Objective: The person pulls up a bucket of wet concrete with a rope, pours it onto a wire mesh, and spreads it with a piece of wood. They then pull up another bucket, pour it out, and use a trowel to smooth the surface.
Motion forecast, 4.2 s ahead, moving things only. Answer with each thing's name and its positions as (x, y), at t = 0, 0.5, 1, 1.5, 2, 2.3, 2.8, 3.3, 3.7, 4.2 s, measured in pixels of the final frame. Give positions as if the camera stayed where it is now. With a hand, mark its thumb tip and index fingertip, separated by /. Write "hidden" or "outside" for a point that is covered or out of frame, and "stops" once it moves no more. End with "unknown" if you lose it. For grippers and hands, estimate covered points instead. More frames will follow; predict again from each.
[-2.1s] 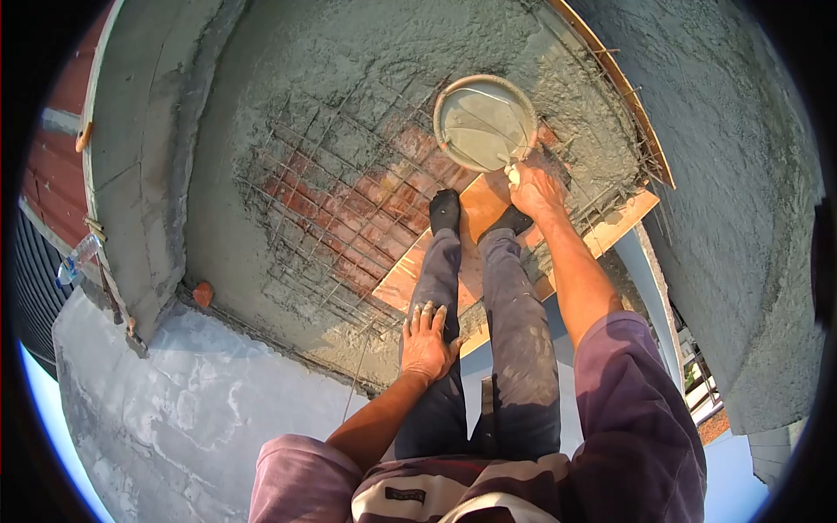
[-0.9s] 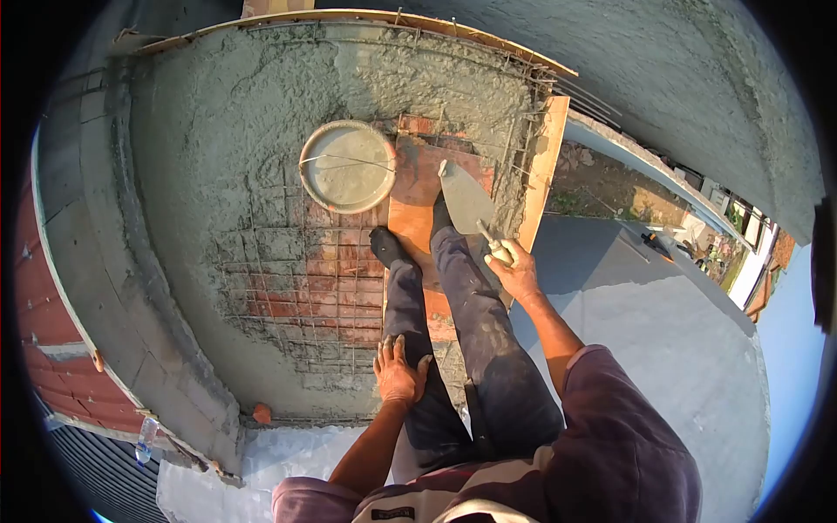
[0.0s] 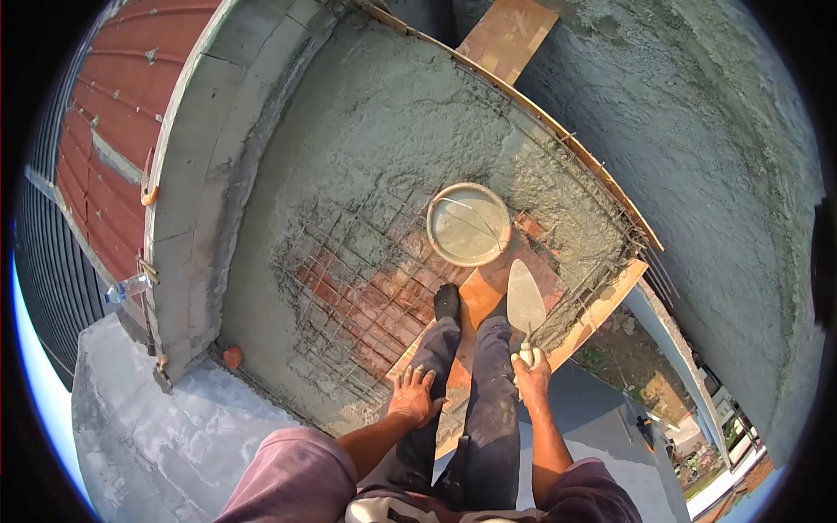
pointed trowel with pale handle: (526, 309) (474, 346) (472, 335) (466, 336) (486, 341) (525, 335) (566, 353) (556, 358) (559, 353) (548, 277)
left hand: (444, 399)/(431, 370) (435, 401)/(424, 374) (429, 400)/(418, 376) (433, 401)/(421, 376) (443, 401)/(429, 373) (443, 395)/(430, 366) (466, 342)/(445, 320) (490, 206)/(483, 209) (477, 211)/(473, 224) (443, 216)/(442, 229)
right hand: (516, 358)/(525, 355) (477, 399)/(492, 388) (475, 386)/(486, 383) (461, 389)/(479, 385) (476, 392)/(494, 388) (500, 391)/(514, 392) (528, 403)/(536, 406) (520, 404)/(530, 404) (524, 402)/(533, 403) (551, 322)/(564, 310)

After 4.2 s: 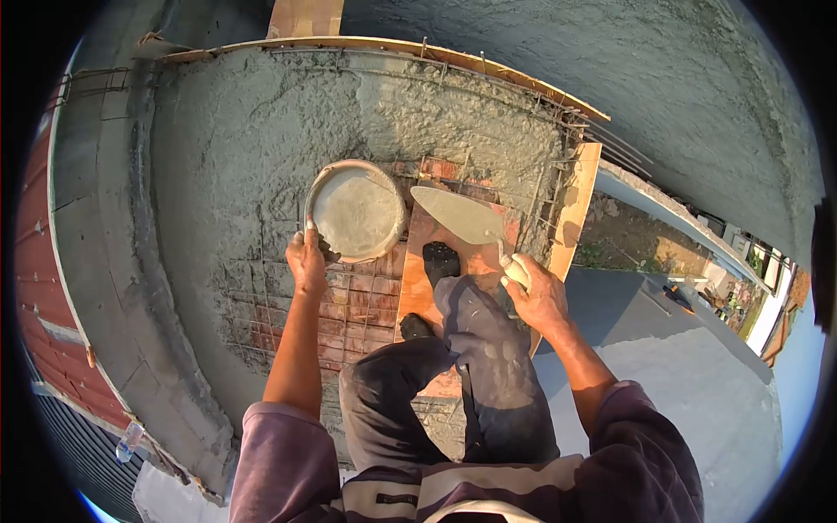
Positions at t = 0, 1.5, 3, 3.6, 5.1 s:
round plastic concrete bucket: (356, 211) (374, 191) (370, 197) (377, 193) (376, 191)
pointed trowel with pale handle: (473, 225) (382, 223) (459, 99) (386, 226) (390, 218)
left hand: (311, 223)/(319, 238) (315, 226)/(324, 227) (312, 232)/(322, 232) (319, 226)/(323, 227) (321, 223)/(316, 220)
right hand: (507, 280)/(517, 256) (414, 229)/(413, 213) (505, 147)/(503, 122) (421, 235)/(415, 221) (420, 218)/(422, 211)

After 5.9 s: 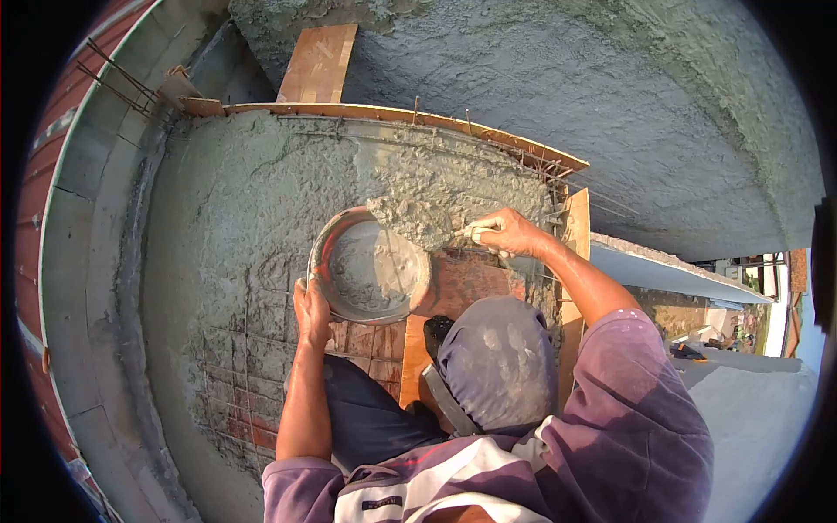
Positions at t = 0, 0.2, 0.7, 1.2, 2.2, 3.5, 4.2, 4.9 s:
round plastic concrete bucket: (371, 264) (367, 265) (367, 265) (368, 262) (367, 266) (367, 263) (363, 265) (353, 269)
pointed trowel with pale handle: (438, 226) (489, 191) (544, 149) (397, 224) (438, 233) (442, 198) (383, 272) (341, 112)
right hand: (477, 238)/(469, 231) (523, 198)/(517, 193) (576, 176)/(569, 163) (452, 233)/(442, 218) (480, 253)/(476, 240) (505, 224)/(495, 197) (432, 275)/(423, 265) (379, 127)/(369, 118)

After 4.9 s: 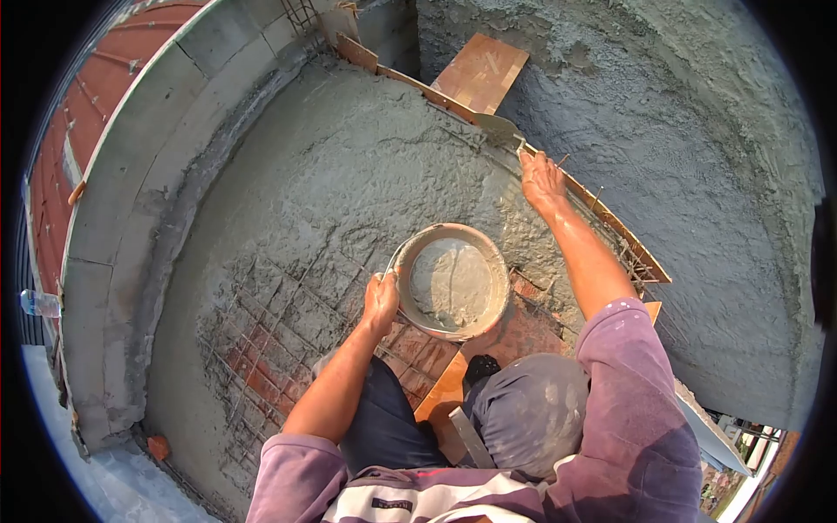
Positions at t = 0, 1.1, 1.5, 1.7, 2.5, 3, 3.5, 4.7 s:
round plastic concrete bucket: (450, 281) (467, 284) (456, 282) (451, 281) (451, 280) (454, 280) (466, 282) (464, 280)
pointed trowel with pale handle: (502, 133) (483, 303) (483, 283) (496, 229) (491, 146) (525, 218) (484, 299) (589, 232)
left hand: (393, 271)/(396, 280) (418, 267)/(418, 273) (400, 266)/(400, 273) (395, 268)/(396, 274) (392, 269)/(393, 276) (396, 265)/(398, 271) (419, 265)/(418, 270) (407, 266)/(409, 268)
right hand: (530, 167)/(524, 153) (516, 320)/(508, 303) (533, 306)/(526, 287) (546, 259)/(536, 242) (506, 171)/(505, 160) (573, 273)/(575, 246) (523, 316)/(521, 299) (628, 290)/(629, 262)

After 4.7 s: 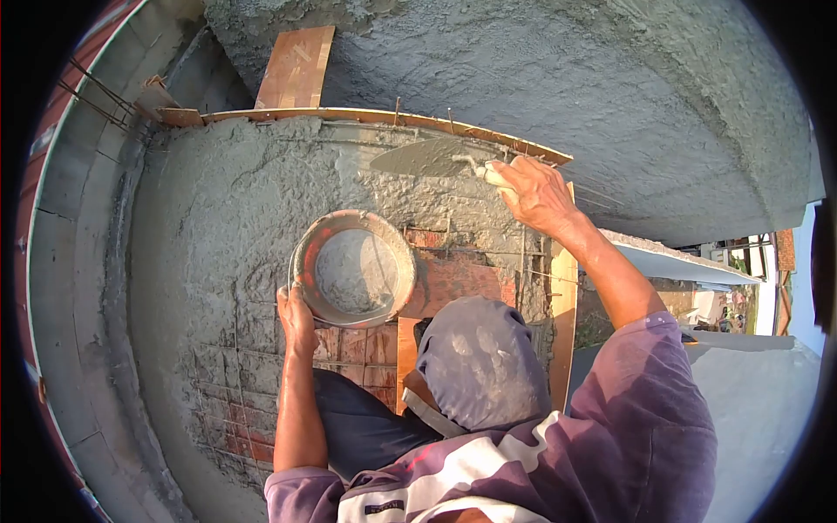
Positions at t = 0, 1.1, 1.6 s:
pointed trowel with pale handle: (437, 161) (459, 261) (546, 335)
right hand: (510, 193)/(495, 166) (491, 305)/(496, 283) (559, 324)/(555, 325)

